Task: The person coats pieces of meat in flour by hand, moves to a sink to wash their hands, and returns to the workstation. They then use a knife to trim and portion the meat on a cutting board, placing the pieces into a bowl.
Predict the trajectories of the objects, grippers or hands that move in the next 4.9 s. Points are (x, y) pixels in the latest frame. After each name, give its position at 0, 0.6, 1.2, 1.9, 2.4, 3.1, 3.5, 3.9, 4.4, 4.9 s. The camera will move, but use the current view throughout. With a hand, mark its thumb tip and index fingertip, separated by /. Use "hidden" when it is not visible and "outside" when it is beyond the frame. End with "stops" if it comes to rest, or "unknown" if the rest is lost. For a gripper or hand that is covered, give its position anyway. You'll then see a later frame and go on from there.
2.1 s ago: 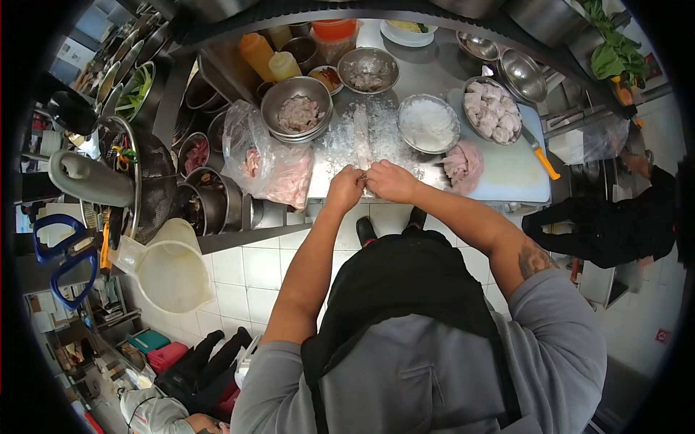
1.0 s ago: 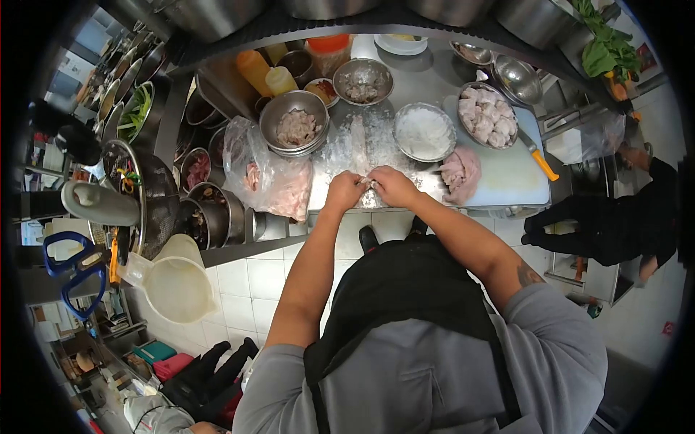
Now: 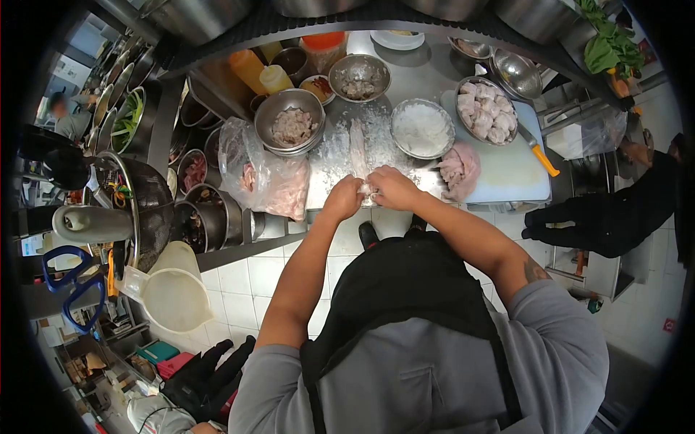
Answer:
pale meat strip rolled around filling: (361, 165) (358, 159) (363, 173) (364, 171) (369, 180) (367, 171) (368, 179) (370, 168) (369, 165) (390, 156)
left hand: (362, 195)/(361, 185) (360, 187)/(360, 173) (363, 193)/(361, 182) (363, 185)/(363, 173) (369, 192)/(366, 178) (363, 183)/(362, 168) (367, 190)/(363, 176) (367, 185)/(364, 165) (363, 167)/(364, 159) (387, 166)/(389, 158)
right hand: (378, 195)/(376, 187) (374, 183)/(370, 172) (377, 195)/(374, 182) (375, 186)/(373, 174) (380, 192)/(377, 177) (377, 182)/(374, 166) (381, 189)/(376, 174) (374, 170)/(372, 159) (378, 170)/(372, 157) (397, 158)/(390, 148)

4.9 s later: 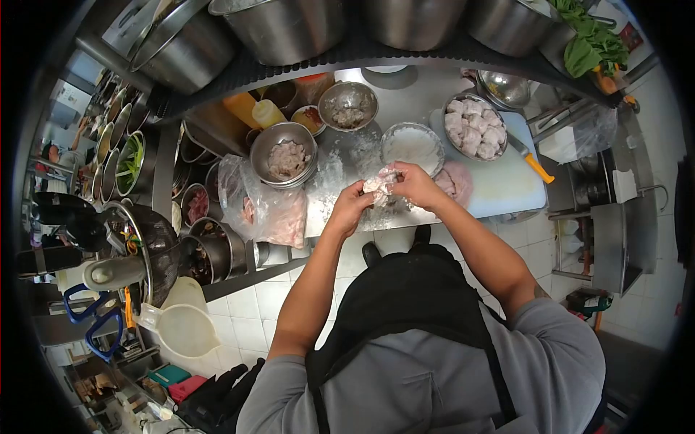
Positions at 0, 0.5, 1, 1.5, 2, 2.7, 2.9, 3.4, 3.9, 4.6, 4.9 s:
pale meat strip rolled around filling: (379, 184) (398, 174) (413, 147) (403, 154) (403, 155) (408, 147) (407, 140) (420, 141) (424, 136) stops
left hand: (377, 194)/(379, 186) (390, 175)/(390, 168) (359, 160)/(355, 159) (331, 203)/(333, 197) (329, 214)/(332, 206) (375, 179)/(372, 171) (400, 148)/(395, 147) (414, 138)/(412, 133) (418, 134)/(414, 123) (412, 131)/(415, 119) (417, 135)/(416, 123)
right hand: (386, 186)/(379, 177) (402, 178)/(395, 167) (415, 155)/(412, 140) (411, 164)/(397, 148) (412, 164)/(403, 151) (409, 157)/(404, 140) (410, 153)/(411, 133) (429, 155)/(421, 125) (433, 149)/(422, 119) stops

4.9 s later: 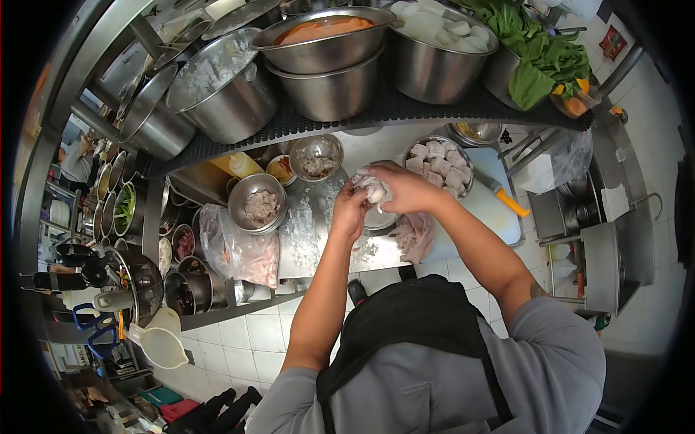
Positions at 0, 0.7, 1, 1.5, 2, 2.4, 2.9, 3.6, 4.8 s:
pale meat strip rolled around filling: (371, 189) (379, 205) (372, 218) (429, 146) (422, 148) (419, 150) (422, 149) hidden hidden
left hand: (365, 189)/(366, 176) (375, 211)/(375, 202) (372, 222)/(367, 207) (333, 235)/(333, 223) (325, 250)/(326, 241) (329, 251)/(331, 242) (323, 254)/(325, 245) (299, 214)/(288, 206) (236, 249)/(234, 244)
right hand: (382, 204)/(367, 171) (387, 219)/(380, 190) (387, 229)/(374, 206) (436, 157)/(430, 137) (429, 154)/(427, 137) (424, 156)/(433, 151) (425, 148)/(431, 143) (355, 188)/(352, 165) (332, 253)/(329, 239)

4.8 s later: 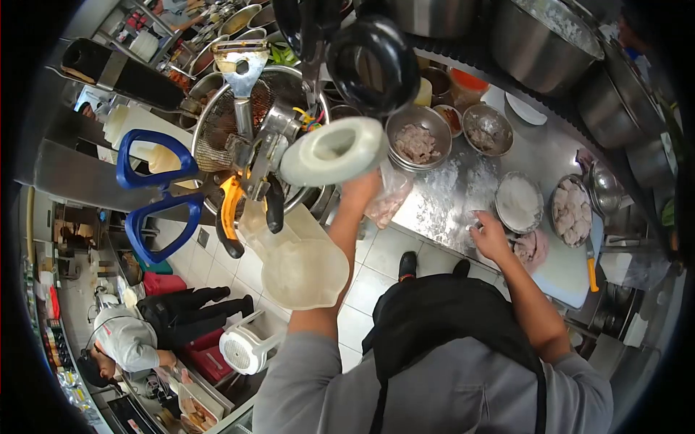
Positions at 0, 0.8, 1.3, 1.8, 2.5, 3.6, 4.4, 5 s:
long thin slice of raw meat: hidden hidden (357, 148) (440, 163) (484, 190) (467, 201) (467, 197) (441, 215)
left hand: (372, 170)/(372, 163) (368, 160)/(369, 163) (336, 130)/(345, 137) (439, 145)/(445, 157) (473, 175)/(464, 166) (473, 198)/(468, 195) (465, 196)/(458, 194) (433, 196)/(432, 194)
right hand: (472, 230)/(474, 215) (479, 238)/(483, 223) (467, 234)/(468, 218) (452, 182)/(443, 163) (490, 187)/(488, 181) (470, 184)/(463, 182) (478, 203)/(476, 198) (492, 188)/(489, 186)

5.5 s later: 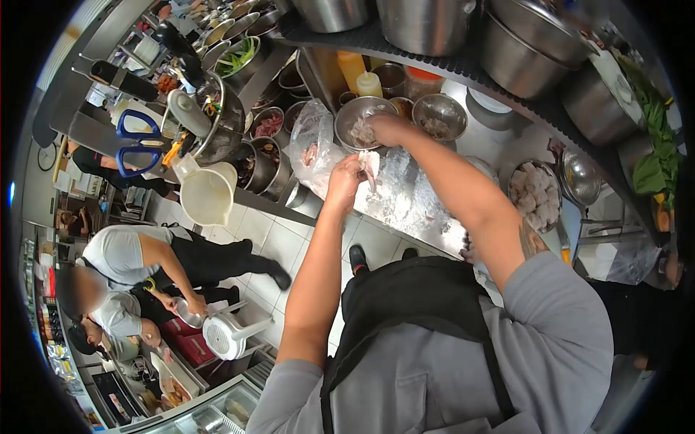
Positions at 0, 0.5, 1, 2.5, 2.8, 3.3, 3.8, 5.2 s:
long thin slice of raw meat: (369, 167) (389, 154) (407, 178) (410, 176) (407, 180) (410, 179) (408, 179) (388, 172)
clear plastic bag of meat slices: (314, 153) (314, 153) (314, 153) (314, 153) (314, 153) (314, 153) (314, 153) (318, 173)
left hand: (361, 162)/(373, 155) (385, 164)/(384, 142) (407, 189)/(410, 186) (403, 200)/(400, 187) (413, 159)/(415, 151) (416, 155)/(413, 154) (403, 176)/(406, 168) (322, 151)/(325, 148)
right hand: (376, 132)/(368, 126) (393, 157)/(388, 153) (415, 151)/(410, 152) (426, 160)/(428, 156) (425, 155)/(425, 153) (424, 158)/(425, 154) (423, 164)/(422, 161) (338, 185)/(338, 179)

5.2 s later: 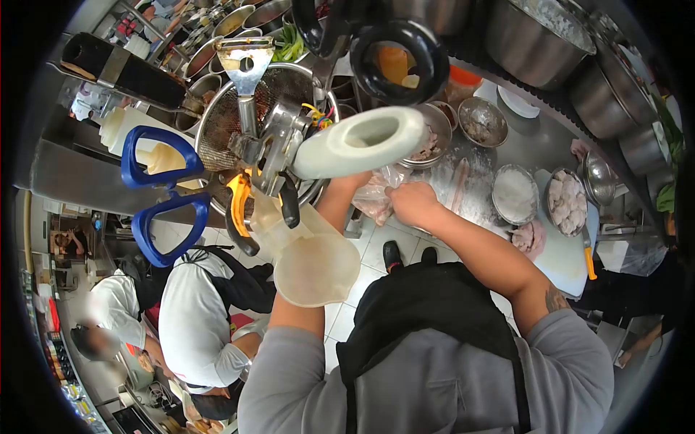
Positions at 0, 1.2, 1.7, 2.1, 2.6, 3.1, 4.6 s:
long thin slice of raw meat: hidden hidden hidden (372, 174) (366, 148) (396, 143) (471, 186)
left hand: (369, 163)/(369, 158) (371, 172)/(368, 165) (372, 174)/(369, 163) (372, 167)/(369, 169) (362, 130)/(361, 134) (373, 124)/(372, 127) (469, 167)/(474, 171)
right hand: (399, 204)/(396, 196) (401, 213)/(398, 202) (403, 210)/(401, 201) (398, 214)/(397, 196) (389, 154)/(380, 136) (417, 159)/(407, 155) (492, 209)/(482, 202)

